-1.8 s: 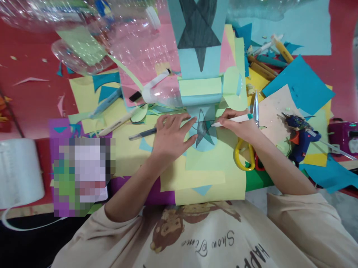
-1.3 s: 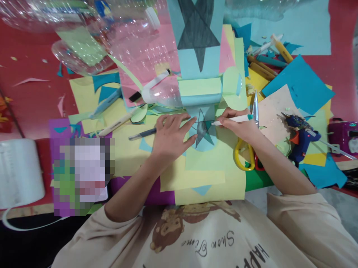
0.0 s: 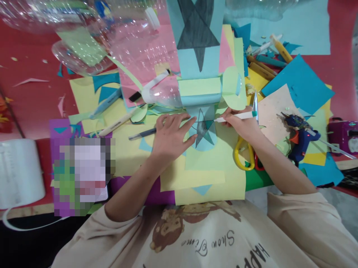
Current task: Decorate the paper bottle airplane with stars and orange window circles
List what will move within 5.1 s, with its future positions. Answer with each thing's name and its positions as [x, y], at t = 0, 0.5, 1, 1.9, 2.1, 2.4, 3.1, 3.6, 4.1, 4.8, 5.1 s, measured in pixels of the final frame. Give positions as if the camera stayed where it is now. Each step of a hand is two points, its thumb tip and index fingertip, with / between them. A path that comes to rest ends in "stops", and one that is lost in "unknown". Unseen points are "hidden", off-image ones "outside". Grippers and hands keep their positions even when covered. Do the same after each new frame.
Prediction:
white marker with teal end: [236, 117] [236, 116] [235, 118] [226, 115] [226, 113] [224, 113] [222, 113] [223, 115] [223, 116] stops
left hand: [194, 133]/[196, 120] [195, 133]/[195, 120] [194, 133]/[195, 120] [191, 125]/[196, 110] [193, 122]/[199, 107] stops
right hand: [224, 116]/[225, 124] [225, 115]/[225, 123] [223, 118]/[224, 125] [217, 114]/[212, 115] [217, 112]/[213, 112] [217, 113]/[212, 111] [215, 114]/[210, 111] [214, 115]/[210, 114] [213, 116]/[209, 116] [213, 120]/[210, 121] [214, 119]/[210, 121]

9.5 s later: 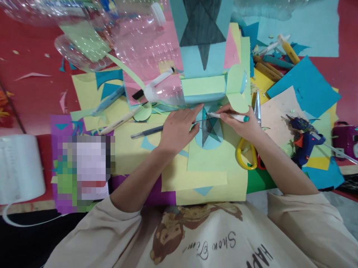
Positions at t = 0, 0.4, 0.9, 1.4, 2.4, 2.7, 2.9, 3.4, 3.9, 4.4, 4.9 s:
white marker with teal end: [229, 117] [230, 118] [230, 118] [230, 118] [228, 120] [228, 120] [231, 119] [233, 120] [216, 119] [215, 122] [215, 122]
left hand: [196, 122]/[202, 106] [196, 123]/[202, 106] [196, 122]/[202, 106] [196, 122]/[202, 106] [196, 122]/[201, 106] [196, 123]/[202, 106] [194, 123]/[201, 107] [193, 126]/[199, 112] [192, 128]/[199, 115] stops
right hand: [219, 115]/[217, 117] [221, 116]/[219, 119] [223, 116]/[220, 120] [221, 117]/[219, 121] [219, 118]/[217, 122] [219, 119]/[217, 123] [224, 116]/[222, 122] [218, 118]/[218, 121] [200, 123]/[205, 124] stops

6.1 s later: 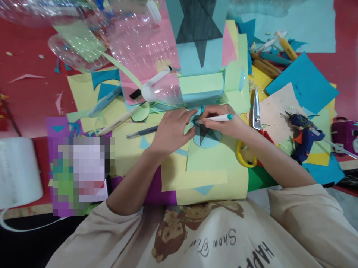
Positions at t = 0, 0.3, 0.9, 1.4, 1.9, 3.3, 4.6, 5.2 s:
right hand: [202, 123]/[206, 125] [203, 122]/[208, 125] [196, 116]/[208, 122] [198, 114]/[210, 122] [200, 115]/[211, 121] [201, 115]/[211, 121] [202, 117]/[214, 121] [206, 119]/[208, 120]

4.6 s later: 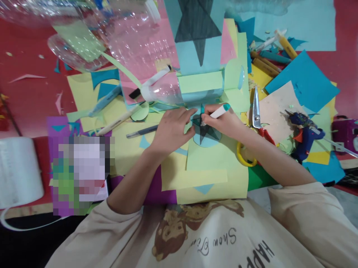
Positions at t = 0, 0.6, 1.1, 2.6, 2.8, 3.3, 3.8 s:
white marker with teal end: [216, 113] [221, 114] [219, 116] [220, 114] [219, 114] [221, 114] [226, 112]
left hand: [191, 125]/[196, 113] [192, 126]/[196, 113] [192, 126]/[196, 113] [192, 126]/[196, 112] [192, 125]/[196, 112] [192, 125]/[196, 112] [178, 109]/[191, 106]
right hand: [202, 116]/[213, 120] [206, 118]/[208, 119] [205, 121]/[208, 123] [207, 117]/[209, 119] [205, 118]/[208, 120] [207, 118]/[209, 121] [209, 112]/[211, 117]

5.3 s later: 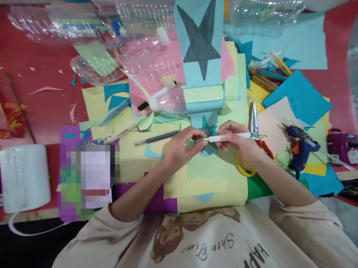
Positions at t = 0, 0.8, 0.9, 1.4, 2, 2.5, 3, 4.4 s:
white marker with teal end: [227, 137] [209, 143] [208, 143] [207, 140] [207, 141] [273, 76] [248, 65] [248, 65]
plastic bottle airplane with star-decorated paper wings: [204, 97] [204, 97] [204, 97] [204, 97] [204, 97] [204, 97] [204, 97] [210, 114]
left hand: [208, 139]/[204, 139] [205, 144]/[203, 140] [205, 144]/[204, 141] [202, 139]/[201, 139] [202, 139]/[202, 139] [192, 137]/[199, 128] [188, 132]/[197, 124] [177, 128]/[170, 110]
right hand: [223, 134]/[220, 134] [215, 142]/[209, 141] [215, 144]/[208, 142] [217, 139]/[213, 135] [216, 142]/[211, 138] [273, 101]/[279, 77] [226, 111]/[231, 74] [228, 148]/[218, 136]

